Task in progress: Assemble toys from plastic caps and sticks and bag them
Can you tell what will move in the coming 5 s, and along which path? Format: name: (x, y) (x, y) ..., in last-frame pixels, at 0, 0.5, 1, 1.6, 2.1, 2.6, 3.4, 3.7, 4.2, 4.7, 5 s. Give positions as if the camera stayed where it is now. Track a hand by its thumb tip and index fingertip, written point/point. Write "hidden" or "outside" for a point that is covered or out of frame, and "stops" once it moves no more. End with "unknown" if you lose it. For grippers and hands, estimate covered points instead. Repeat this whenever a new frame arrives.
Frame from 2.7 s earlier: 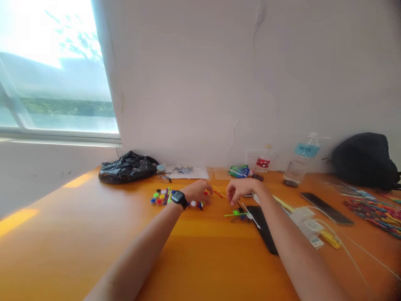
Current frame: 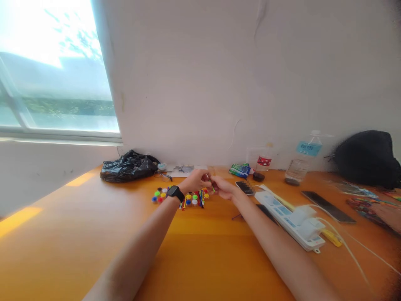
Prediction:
yellow-green stick: (212, 185) (212, 181) (213, 178) (222, 191) (222, 191) (222, 191) hidden hidden hidden hidden hidden
black plastic cap: hidden hidden hidden (242, 206) (238, 203) (236, 202) (222, 183) (219, 175) hidden hidden hidden
black stick: (240, 201) (240, 201) (240, 201) (240, 201) (236, 200) (233, 199) (222, 183) (219, 175) hidden hidden hidden
left hand: (207, 185)/(208, 183) (206, 183)/(206, 181) (208, 185)/(211, 186) (212, 207)/(216, 207) (205, 205)/(213, 201) (210, 198)/(213, 194) (220, 186)/(220, 183) (219, 179)/(222, 177) (215, 189)/(216, 187) (212, 193)/(215, 193) (212, 194)/(214, 194)

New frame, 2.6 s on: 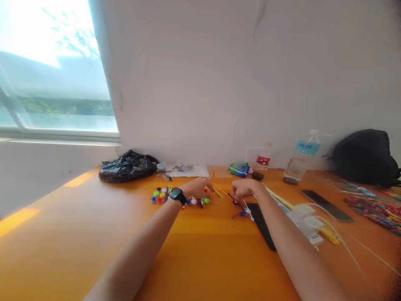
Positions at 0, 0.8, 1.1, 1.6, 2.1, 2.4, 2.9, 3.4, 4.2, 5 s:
black plastic cap: (235, 201) (221, 182) (218, 174) hidden hidden hidden hidden (210, 190) hidden hidden
black stick: (232, 198) (221, 182) (218, 174) hidden hidden hidden hidden hidden hidden hidden
white plastic cap: (247, 210) (247, 210) (247, 210) (247, 210) (247, 210) (247, 210) (247, 210) (234, 197) (214, 177) hidden
white stick: (249, 212) (249, 212) (249, 212) (249, 212) (249, 212) (249, 212) (249, 212) (219, 180) (214, 176) hidden
left hand: (210, 198)/(213, 194) (219, 185)/(219, 182) (218, 179)/(221, 176) (214, 189)/(215, 186) (211, 193)/(214, 192) (211, 193)/(213, 193) (210, 193)/(213, 192) (212, 181)/(213, 179) (218, 184)/(216, 184) (215, 202)/(219, 201)
right hand: (237, 203)/(238, 200) (224, 185)/(224, 185) (219, 175)/(218, 176) (218, 184)/(219, 187) (217, 187)/(215, 183) (219, 187)/(216, 186) (226, 195)/(228, 192) (225, 187)/(227, 187) (216, 181)/(216, 181) (214, 191)/(217, 186)

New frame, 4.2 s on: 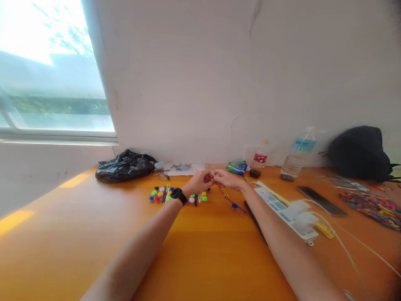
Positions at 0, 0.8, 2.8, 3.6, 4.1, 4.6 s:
left hand: (216, 182)/(213, 182) (213, 200)/(217, 198) (219, 199)/(221, 196) (211, 198)/(214, 194) (209, 203)/(214, 195) unknown
right hand: (213, 179)/(213, 180) (212, 189)/(215, 184) (215, 188)/(215, 187) (214, 189)/(214, 186) (213, 187)/(214, 184) (212, 183)/(213, 183)

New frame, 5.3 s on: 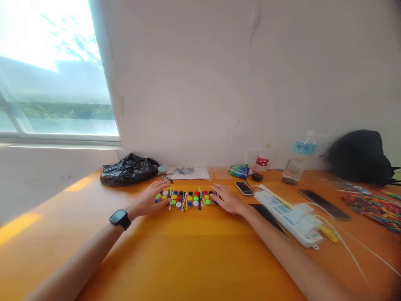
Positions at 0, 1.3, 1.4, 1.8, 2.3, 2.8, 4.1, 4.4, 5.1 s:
blue plastic cap: (155, 203) (155, 203) (155, 203) (155, 203) (152, 205) (181, 222) stops
blue stick: hidden (168, 196) (168, 196) (168, 196) (168, 196) (168, 196) hidden (169, 187) (187, 219)
left hand: (169, 200)/(172, 185) (151, 196)/(156, 193) (151, 196)/(156, 192) (152, 191)/(154, 192) (151, 205)/(150, 207) (178, 212)/(178, 217) (168, 194)/(166, 199) (168, 192)/(168, 195) (183, 221)/(183, 222)
right hand: (212, 195)/(211, 188) (228, 201)/(224, 196) (229, 202)/(224, 195) (229, 201)/(224, 196) (229, 201)/(224, 196) (228, 201)/(223, 196) (227, 200)/(224, 196) (230, 199)/(225, 187) (197, 218)/(189, 204)

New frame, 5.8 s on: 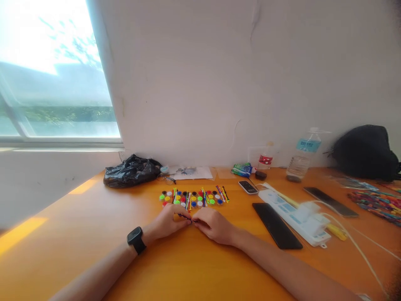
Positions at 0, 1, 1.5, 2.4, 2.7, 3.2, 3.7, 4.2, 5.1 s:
left hand: (190, 221)/(193, 221) (183, 204)/(184, 206) (173, 198)/(178, 201) (174, 201)/(177, 205) (174, 201)/(178, 205) (174, 199)/(178, 203) (169, 192)/(171, 192) (171, 195)/(165, 199) (165, 201)/(169, 203)

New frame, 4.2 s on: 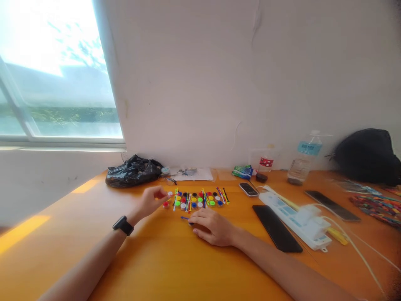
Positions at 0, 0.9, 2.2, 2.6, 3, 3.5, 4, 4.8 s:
blue stick: (186, 219) (187, 220) (187, 220) (187, 220) (188, 219) (188, 219) (188, 220) (194, 223)
left hand: (171, 196)/(166, 200) (165, 201)/(169, 203) (167, 199)/(168, 202) (168, 201)/(167, 204) (168, 202)/(167, 204) (168, 201)/(166, 206) (169, 203)/(165, 207) (169, 207)/(165, 207)

